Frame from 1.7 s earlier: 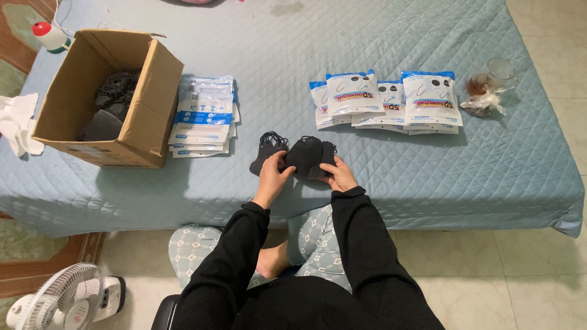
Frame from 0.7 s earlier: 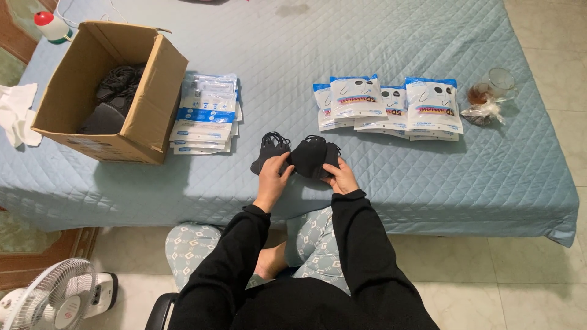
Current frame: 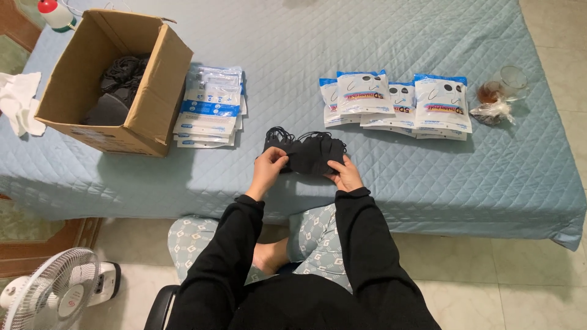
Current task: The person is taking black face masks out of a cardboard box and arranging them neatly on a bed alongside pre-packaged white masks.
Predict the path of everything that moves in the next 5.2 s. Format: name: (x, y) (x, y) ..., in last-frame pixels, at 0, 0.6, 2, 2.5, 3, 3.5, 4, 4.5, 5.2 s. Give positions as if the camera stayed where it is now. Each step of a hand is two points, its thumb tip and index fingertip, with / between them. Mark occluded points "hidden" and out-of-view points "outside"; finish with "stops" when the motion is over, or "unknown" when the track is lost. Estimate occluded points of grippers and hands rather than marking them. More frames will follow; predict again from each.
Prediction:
black face mask: (307, 155) (279, 154) (275, 151) (275, 151) hidden hidden hidden hidden hidden
black face mask: hidden hidden (309, 155) (298, 160) (275, 153) stops
left hand: (286, 158)/(284, 156) (260, 156)/(258, 152) (273, 157)/(274, 154) (281, 164)/(281, 162) (258, 157)/(257, 149) (261, 158)/(261, 149) (253, 154)/(257, 147) (252, 155)/(257, 148) (240, 150)/(238, 139)
right hand: (327, 161)/(332, 152) (339, 157)/(347, 147) (326, 161)/(332, 144) (324, 163)/(329, 147) (332, 157)/(337, 144) (343, 148)/(339, 145) (342, 149)/(340, 145) (339, 151)/(339, 144) (334, 152)/(334, 144)

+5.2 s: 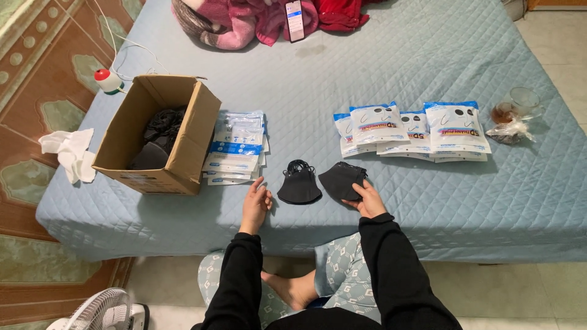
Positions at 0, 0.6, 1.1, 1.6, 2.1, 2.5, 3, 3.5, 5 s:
bunch of black face masks: (342, 181) (332, 184) (331, 185) (329, 190) (343, 179) (343, 180) (345, 180) (337, 179) (339, 184)
black face mask: hidden hidden (327, 186) (324, 191) (297, 173) (301, 185) stops
left hand: (264, 186)/(262, 176) (269, 188)/(269, 180) (307, 195)/(304, 184) (304, 199)/(304, 196) (279, 180)/(279, 174) (280, 191)/(279, 183) (281, 193)/(280, 184) (277, 189)/(278, 182) (296, 195)/(298, 187)
right hand: (353, 183)/(353, 175) (342, 187)/(342, 175) (339, 189)/(340, 175) (335, 191)/(335, 180) (352, 182)/(352, 173) (354, 182)/(353, 174) (362, 177)/(355, 175) (353, 179)/(349, 176) (346, 185)/(344, 178)

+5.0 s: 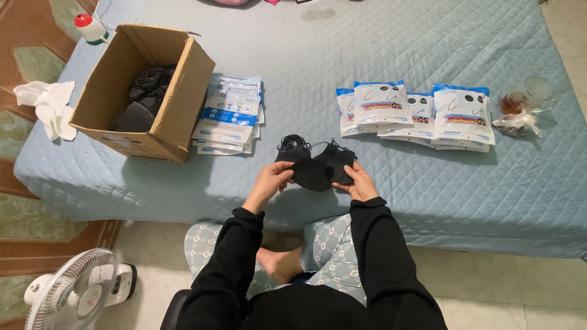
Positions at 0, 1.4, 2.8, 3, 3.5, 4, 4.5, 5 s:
black face mask: (312, 172) (294, 165) (288, 160) (288, 160) (288, 160) hidden hidden hidden
black face mask: hidden hidden (323, 167) (323, 167) (316, 167) (293, 162) stops
left hand: (291, 173)/(295, 165) (276, 169)/(275, 160) (306, 172)/(302, 158) (307, 175)/(302, 164) (298, 171)/(299, 164) (276, 168)/(274, 159) stops

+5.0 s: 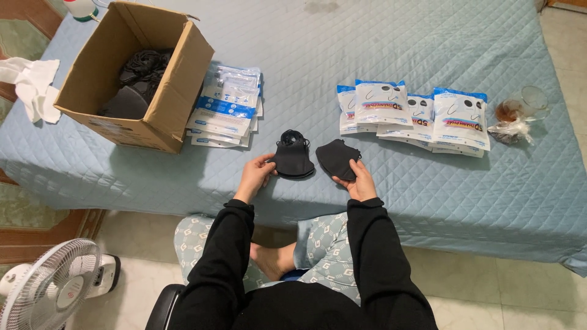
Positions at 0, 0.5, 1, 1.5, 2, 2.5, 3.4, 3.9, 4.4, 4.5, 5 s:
bunch of black face masks: (338, 159) (337, 159) (332, 160) (328, 162) (327, 162) (327, 164) (328, 168) (324, 173) (338, 163) (337, 163) (332, 164)
black face mask: hidden hidden hidden hidden hidden hidden (321, 165) (321, 171) (296, 146) (291, 155) (292, 159)
left hand: (274, 165)/(274, 155) (274, 165)/(273, 155) (271, 163)/(272, 154) (306, 169)/(297, 145) (311, 169)/(303, 152) (312, 173)/(308, 161) (312, 176)/(306, 162) (307, 177)/(306, 166) (278, 153)/(278, 145) (274, 160)/(274, 152) (274, 164)/(273, 156)
right hand: (351, 160)/(348, 155) (352, 158)/(347, 154) (348, 159)/(343, 155) (342, 161)/(338, 155) (340, 162)/(335, 158) (338, 162)/(334, 158) (337, 165)/(332, 162) (333, 170)/(329, 166) (351, 165)/(349, 158) (349, 165)/(347, 159) (343, 166)/(341, 159)

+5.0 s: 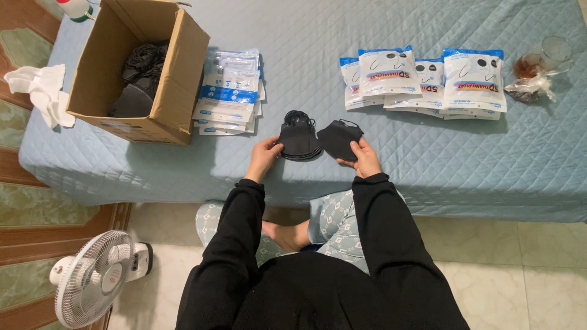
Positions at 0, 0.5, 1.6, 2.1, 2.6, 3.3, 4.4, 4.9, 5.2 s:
black face mask: hidden hidden hidden (321, 144) (299, 139) (296, 140) stops
left hand: (282, 145)/(280, 138) (302, 160)/(280, 123) (323, 152)/(313, 133) (301, 144)/(302, 139) (279, 143)/(278, 134) (277, 144)/(276, 135) (274, 142)/(272, 132) (273, 141)/(272, 131) (307, 149)/(302, 132)

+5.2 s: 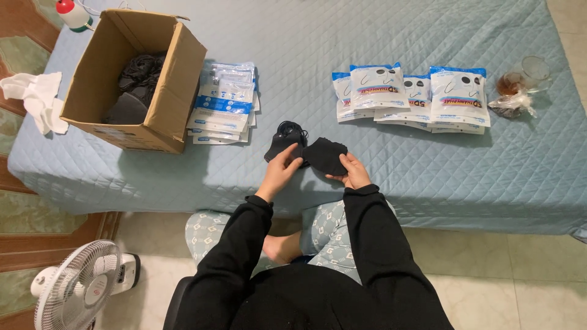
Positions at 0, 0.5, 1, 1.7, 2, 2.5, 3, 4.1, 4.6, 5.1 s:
bunch of black face masks: (325, 157) (328, 157) (335, 153) (337, 152) (336, 153) (334, 154) (330, 155) (329, 153) (325, 156) (325, 156)
black face mask: hidden (323, 157) (300, 150) (289, 149) stops
left hand: (301, 161)/(297, 143) (311, 166)/(307, 156) (285, 154)/(284, 148) (273, 157)/(270, 145) (275, 158)/(272, 146) (287, 167)/(268, 135) (293, 171)/(278, 137) (290, 161)/(272, 137) (311, 164)/(302, 144) (309, 161)/(308, 159)
right hand: (340, 154)/(336, 150) (337, 155)/(333, 151) (348, 152)/(345, 149) (353, 151)/(350, 147) (352, 151)/(349, 148) (349, 151)/(345, 147) (343, 153)/(339, 149) (345, 151)/(340, 146) (340, 154)/(335, 148) (337, 155)/(333, 148)

